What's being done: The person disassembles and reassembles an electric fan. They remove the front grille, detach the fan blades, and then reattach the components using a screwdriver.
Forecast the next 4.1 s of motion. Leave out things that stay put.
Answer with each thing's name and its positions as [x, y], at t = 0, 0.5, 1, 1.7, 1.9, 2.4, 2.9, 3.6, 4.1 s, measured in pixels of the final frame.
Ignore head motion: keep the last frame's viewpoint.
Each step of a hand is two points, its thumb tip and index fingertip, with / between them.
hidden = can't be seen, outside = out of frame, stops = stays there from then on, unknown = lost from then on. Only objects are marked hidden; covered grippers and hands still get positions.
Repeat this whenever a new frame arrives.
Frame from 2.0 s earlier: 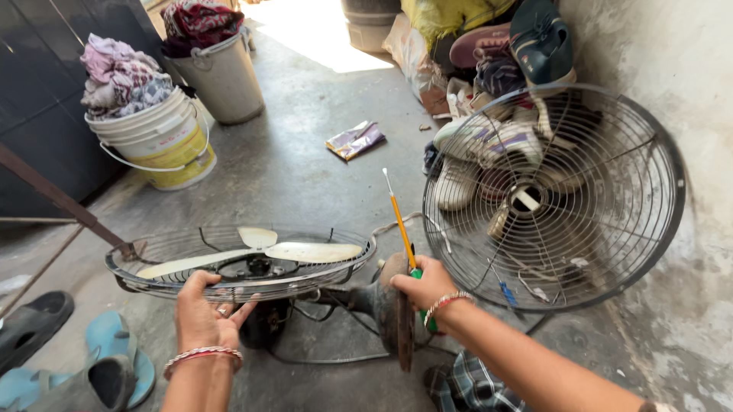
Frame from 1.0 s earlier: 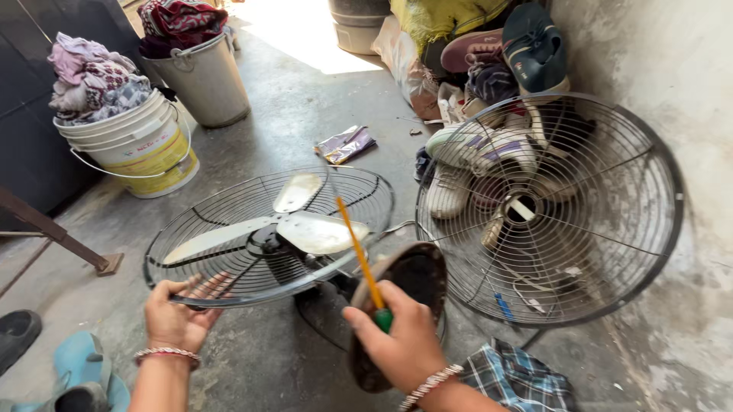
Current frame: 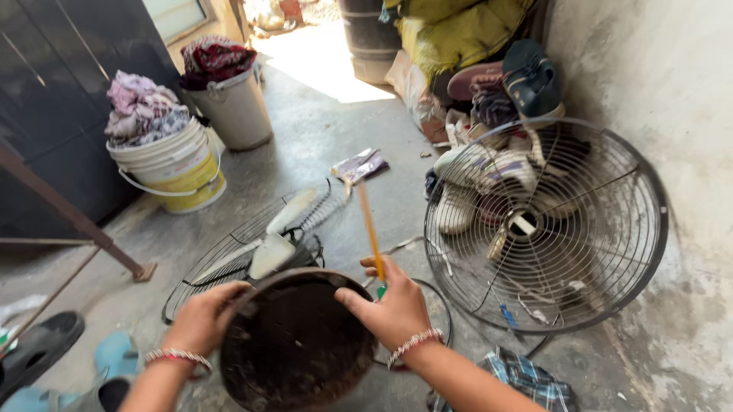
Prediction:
table fan with white blades: [281, 269] [269, 276] [256, 276] [251, 290] stops
long screwdriver with green handle: [373, 243] [338, 300] [370, 300] [422, 292] [428, 291] [424, 289] [434, 295] [419, 288] [419, 288]
small metal screw: hidden hidden hidden hidden hidden hidden hidden [387, 307] [330, 296]
left hand: [237, 300]/[244, 285] [206, 310]/[205, 305] [165, 349]/[169, 346] [204, 254]/[195, 268] [239, 234]/[215, 244] [265, 290]/[239, 258] [410, 356]/[409, 285] [370, 294]/[376, 233] [290, 293]/[297, 232]
right hand: [343, 295]/[368, 268] [313, 356]/[326, 353] [343, 341]/[347, 344] [426, 324]/[431, 319] [437, 322]/[442, 309] [446, 331]/[442, 327] [441, 343]/[443, 338] [397, 305]/[393, 307] [337, 297]/[331, 288]

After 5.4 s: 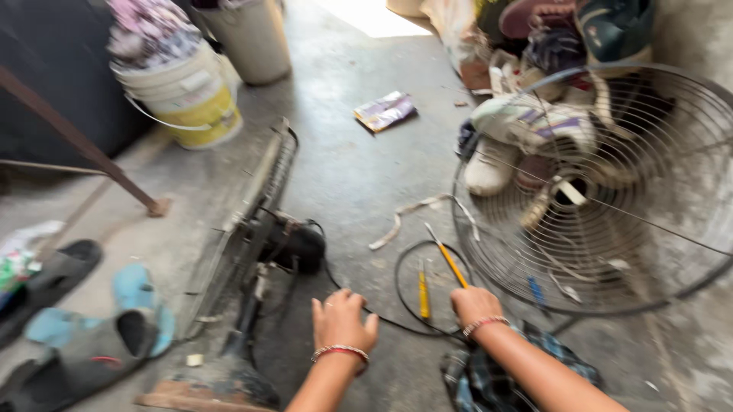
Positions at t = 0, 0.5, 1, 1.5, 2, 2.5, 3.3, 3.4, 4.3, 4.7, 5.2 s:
left hand: [374, 318]/[363, 304] [394, 316]/[394, 312] [378, 306]/[381, 304] [363, 301]/[369, 299] [363, 302]/[367, 301] [367, 299]/[372, 300] [367, 296]/[369, 297] [368, 298]/[370, 297] [375, 300]/[378, 297] [380, 296]/[378, 295] [352, 267]/[354, 236]
right hand: [461, 313]/[459, 309] [407, 309]/[414, 303] [384, 312]/[384, 307] [373, 307]/[374, 298] [375, 309]/[371, 302] [376, 301]/[378, 300] [380, 303]/[379, 297] [380, 305]/[377, 284] [385, 303]/[381, 295] [387, 303]/[385, 298] [337, 286]/[337, 282]

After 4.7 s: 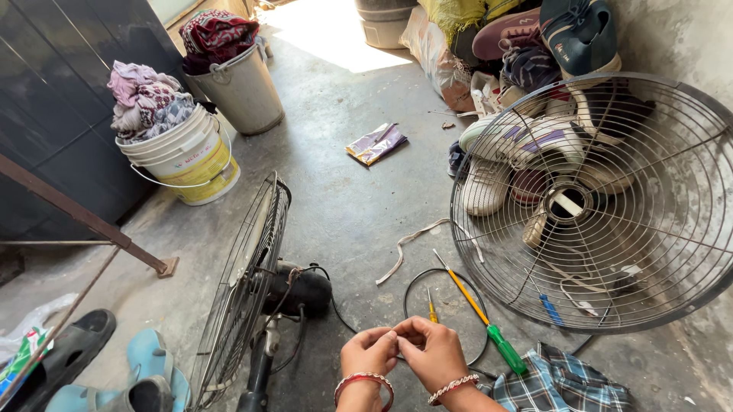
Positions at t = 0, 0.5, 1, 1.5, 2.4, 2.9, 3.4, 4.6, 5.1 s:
table fan with white blades: [262, 292] [262, 292] [261, 248] [270, 263] [272, 265] [270, 269] [268, 268] [273, 270] [269, 265]
left hand: [392, 332]/[391, 330] [353, 311]/[352, 278] [294, 288]/[266, 226] [278, 307]/[267, 252] [278, 308]/[271, 280] [271, 301]/[275, 285] [270, 297]/[271, 284] [270, 324]/[263, 301] [268, 313]/[260, 301]
right hand: [399, 339]/[397, 334] [347, 326]/[347, 322] [297, 305]/[301, 305] [289, 311]/[294, 306] [285, 303]/[286, 298] [283, 296]/[287, 296] [280, 295]/[286, 295] [289, 292]/[294, 287] [297, 298]/[304, 298]

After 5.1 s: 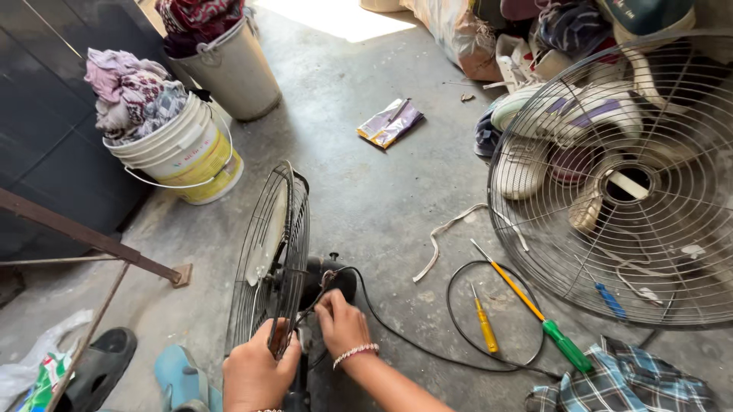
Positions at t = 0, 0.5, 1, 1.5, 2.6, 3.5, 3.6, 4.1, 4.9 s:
table fan with white blades: [289, 280] [282, 291] [287, 298] [327, 341] [339, 347] [340, 339] [339, 338] [339, 336] [334, 339]
left hand: [294, 335]/[282, 322] [284, 379]/[262, 336] [286, 377]/[279, 345] outside/[308, 389] outside/[317, 388] outside/[322, 391] outside/[320, 392] outside/[320, 388] outside/[316, 397]
right hand: [320, 309]/[327, 307] [313, 334]/[306, 341] [322, 332]/[313, 342] [339, 387]/[327, 398] [401, 380]/[406, 384] [355, 344]/[359, 336] stops

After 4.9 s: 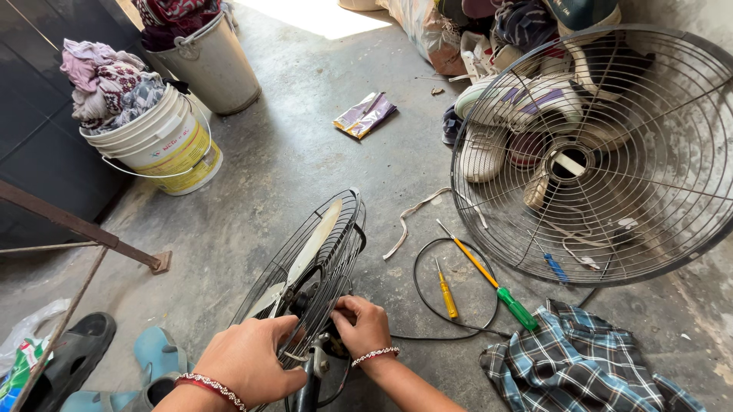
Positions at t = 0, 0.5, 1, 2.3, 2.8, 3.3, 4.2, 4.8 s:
table fan with white blades: [309, 295] [308, 295] [305, 292] [306, 290] [305, 287] [304, 288] [296, 285] [299, 285]
left hand: [296, 376]/[293, 346] [299, 375]/[289, 348] [292, 379]/[302, 311] [322, 332]/[310, 302] [318, 331]/[309, 303] [318, 332]/[307, 291] [307, 327]/[294, 297] [313, 329]/[303, 298]
right hand: [334, 313]/[334, 305] [330, 315]/[332, 311] [328, 316]/[330, 312] [317, 329]/[326, 326] [317, 325]/[325, 319] [322, 329]/[322, 325] [308, 321]/[315, 320] [310, 322]/[315, 319]

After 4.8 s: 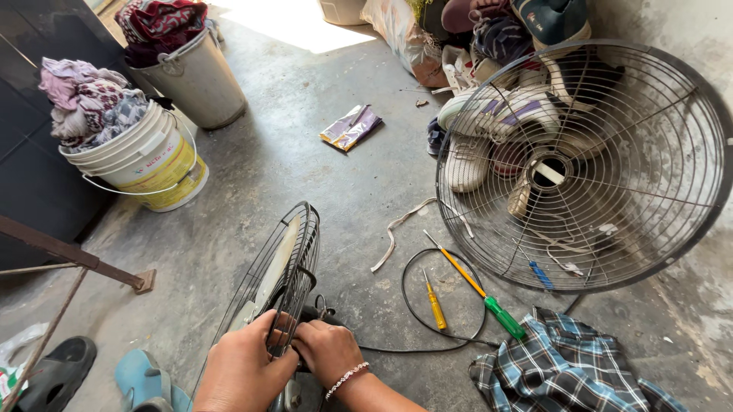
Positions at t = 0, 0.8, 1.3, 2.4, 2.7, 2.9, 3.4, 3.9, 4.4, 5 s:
left hand: [295, 349]/[286, 318] [290, 355]/[284, 329] [291, 358]/[280, 336] [292, 349]/[283, 322] [292, 350]/[283, 321] [295, 349]/[284, 321] [291, 354]/[281, 331] [294, 347]/[280, 319] [304, 326]/[288, 306] [300, 320]/[289, 303]
right hand: [294, 341]/[300, 338] [293, 346]/[295, 344] [291, 344]/[296, 341] [294, 343]/[297, 339] [295, 345]/[295, 341] [297, 345]/[300, 344] [291, 348]/[296, 349] [292, 340]/[296, 335] [298, 333]/[299, 330] [306, 330]/[306, 324]

